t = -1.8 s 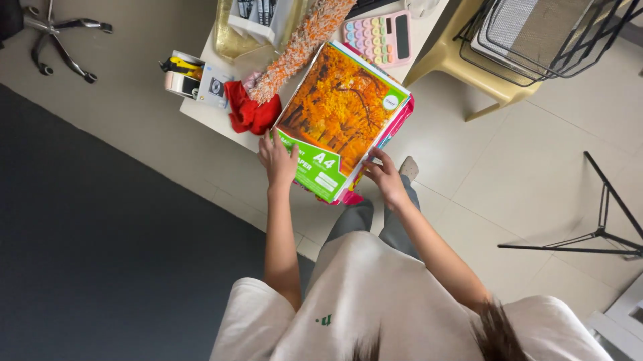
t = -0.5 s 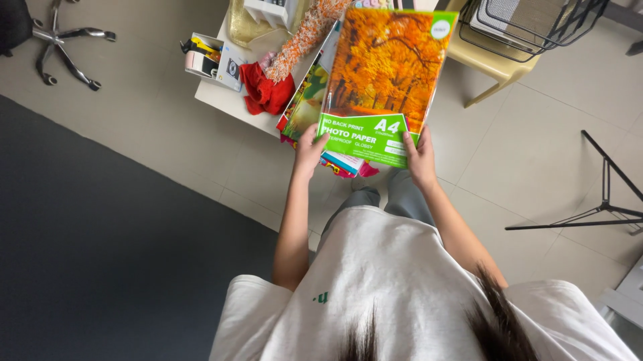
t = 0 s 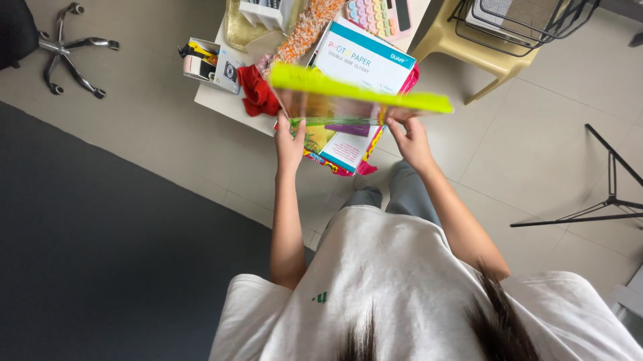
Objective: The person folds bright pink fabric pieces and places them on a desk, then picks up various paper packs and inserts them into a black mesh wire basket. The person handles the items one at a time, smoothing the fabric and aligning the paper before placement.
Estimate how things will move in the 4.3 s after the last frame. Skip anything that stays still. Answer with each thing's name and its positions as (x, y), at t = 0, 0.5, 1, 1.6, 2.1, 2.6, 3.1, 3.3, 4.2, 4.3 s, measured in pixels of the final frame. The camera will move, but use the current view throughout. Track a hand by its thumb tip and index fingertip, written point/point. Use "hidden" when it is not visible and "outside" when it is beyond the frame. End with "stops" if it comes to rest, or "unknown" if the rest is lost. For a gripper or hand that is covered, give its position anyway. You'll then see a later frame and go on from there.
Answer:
green and orange A4 photo paper pack: (352, 104) (360, 109) (469, 108) (490, 61) (495, 49) (483, 49) (501, 25) stops
left hand: (302, 121)/(288, 105) (321, 128)/(315, 120) (421, 119)/(413, 107) (446, 79)/(434, 74) (450, 62)/(446, 57) (446, 60)/(438, 60) (461, 73)/(459, 66) (465, 81)/(467, 73) (342, 114)/(316, 99) (340, 115)/(316, 102)
right hand: (387, 121)/(389, 114) (402, 127)/(402, 120) (486, 143)/(489, 135) (506, 97)/(512, 85) (498, 99)/(497, 99) (499, 74)/(503, 74) (489, 82)/(495, 73) (472, 85)/(469, 75) (397, 128)/(399, 113) (397, 130)/(398, 118)

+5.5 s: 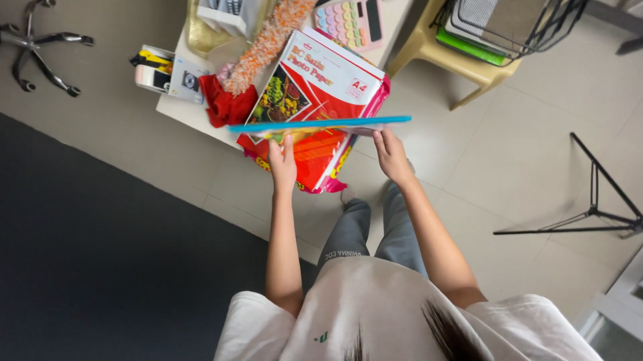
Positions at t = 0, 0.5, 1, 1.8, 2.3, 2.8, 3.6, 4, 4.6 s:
white and teal photo paper pack with chick picture: (323, 128) (448, 112) (467, 76) (462, 67) hidden hidden (501, 34) stops
red RC Satin photo paper pack: (313, 108) (313, 108) (313, 108) (313, 108) (313, 108) (313, 108) (341, 98) (355, 98) (359, 110)
left hand: (291, 139)/(290, 138) (409, 125)/(404, 122) (434, 81)/(428, 79) (423, 68)/(417, 68) (436, 52)/(433, 51) (447, 52)/(445, 49) (344, 91)/(334, 78) (322, 114)/(300, 97) (321, 115)/(307, 118)
right hand: (376, 134)/(376, 131) (476, 145)/(469, 145) (492, 101)/(484, 103) (487, 80)/(484, 80) (496, 65)/(499, 61) (491, 70)/(495, 66) (402, 118)/(398, 103) (384, 136)/(384, 121) (389, 130)/(397, 124)

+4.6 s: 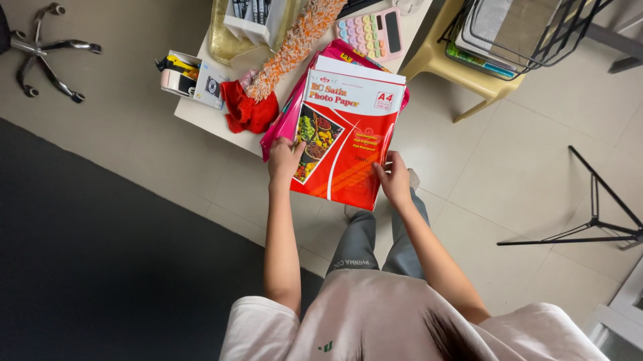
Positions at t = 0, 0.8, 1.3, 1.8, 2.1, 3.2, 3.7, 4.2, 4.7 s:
red RC Satin photo paper pack: (346, 137) (346, 135) (339, 125) (385, 94) (451, 123) (484, 92) (472, 76) (478, 64) (486, 49)
stack of white paper sheets: (360, 69) (350, 104) (344, 126) stops
left hand: (304, 144)/(290, 146) (307, 148)/(299, 145) (297, 138)/(286, 125) (337, 132)/(331, 125) (418, 129)/(409, 121) (446, 90)/(436, 86) (438, 81)/(437, 82) (451, 65)/(449, 63) (466, 91)/(466, 81)
right hand: (375, 162)/(383, 156) (377, 155)/(381, 142) (385, 138)/(391, 126) (431, 130)/(428, 126) (492, 143)/(486, 141) (502, 125)/(496, 126) (496, 92)/(495, 93) (493, 81)/(498, 77) (463, 100)/(458, 92)

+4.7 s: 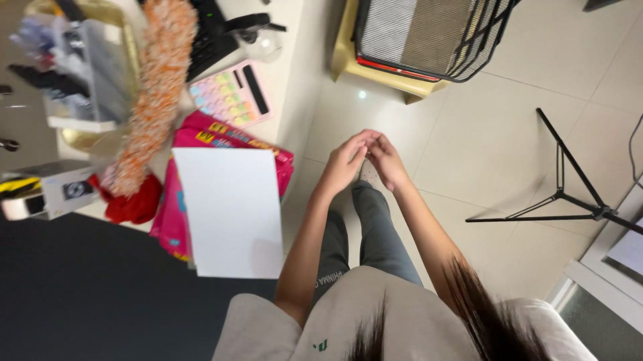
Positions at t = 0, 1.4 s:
left hand: (365, 147)/(366, 131) (206, 227)/(200, 212)
right hand: (371, 145)/(367, 132) (276, 237)/(278, 212)

